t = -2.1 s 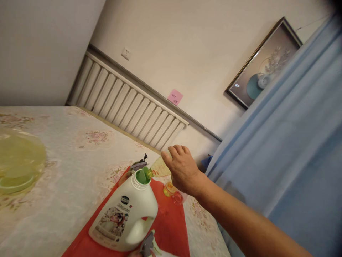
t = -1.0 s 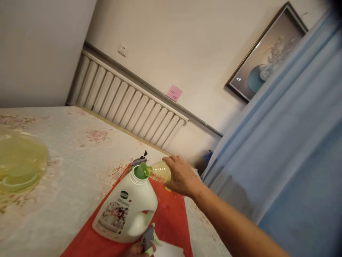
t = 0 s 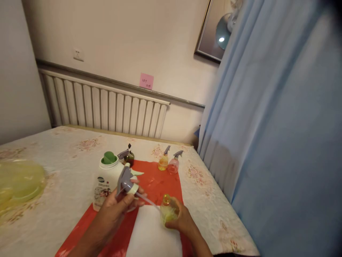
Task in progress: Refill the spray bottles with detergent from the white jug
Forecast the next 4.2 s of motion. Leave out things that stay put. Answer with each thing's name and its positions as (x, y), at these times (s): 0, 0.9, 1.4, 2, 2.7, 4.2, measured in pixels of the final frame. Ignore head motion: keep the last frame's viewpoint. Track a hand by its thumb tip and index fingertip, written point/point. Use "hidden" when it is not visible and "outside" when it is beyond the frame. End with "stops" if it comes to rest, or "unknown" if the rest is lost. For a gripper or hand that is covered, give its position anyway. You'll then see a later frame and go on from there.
pale yellow-green ribbed bottle: (162, 200) (162, 222) (157, 226) (155, 228) (154, 227) (150, 240)
gray spray head with pale yellow-green trigger: (127, 182) (128, 186) (146, 200) (145, 203) (138, 200) (146, 202)
left hand: (136, 191)/(137, 182) (138, 193)/(137, 184) (152, 212)/(153, 202) (150, 216)/(152, 206) (146, 209)/(147, 201) (148, 211)/(148, 199)

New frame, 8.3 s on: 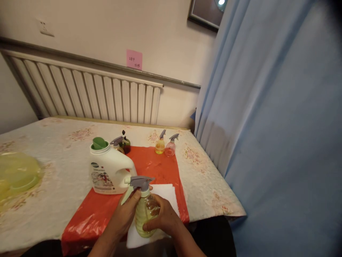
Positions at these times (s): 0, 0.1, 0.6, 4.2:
pale yellow-green ribbed bottle: (147, 216) (147, 216) (147, 216) (132, 149)
gray spray head with pale yellow-green trigger: (140, 183) (139, 183) (140, 183) (131, 135)
translucent pink bottle: (170, 148) (170, 148) (170, 148) (163, 177)
gray spray head with mint collar: (174, 137) (174, 137) (174, 137) (168, 154)
right hand: (142, 233)/(144, 202) (142, 233)/(144, 202) (142, 232)/(144, 201) (162, 184)/(165, 166)

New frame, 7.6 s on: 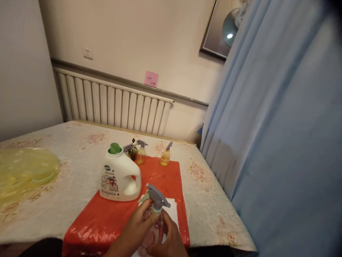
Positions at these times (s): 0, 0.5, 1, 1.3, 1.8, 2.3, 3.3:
gray spray head with mint collar: (157, 196) (157, 198) (157, 198) (153, 202) (153, 196) (146, 178) (115, 177)
left hand: (160, 210)/(162, 203) (160, 213)/(159, 204) (161, 212)/(163, 203) (154, 212)/(159, 204) (157, 208)/(157, 199) (151, 189)/(152, 189) (127, 184)/(132, 180)
right hand: (148, 251)/(152, 209) (151, 251)/(150, 209) (149, 252)/(151, 208) (149, 254)/(151, 211) (149, 253)/(149, 212) (146, 254)/(149, 216) (147, 249)/(149, 218)

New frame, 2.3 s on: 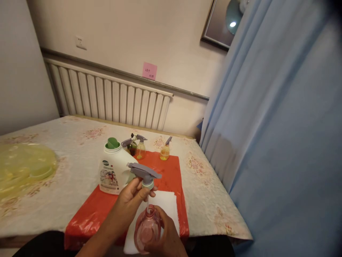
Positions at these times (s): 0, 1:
gray spray head with mint collar: (144, 173) (113, 173)
left hand: (150, 184)/(151, 184) (125, 179)/(130, 175)

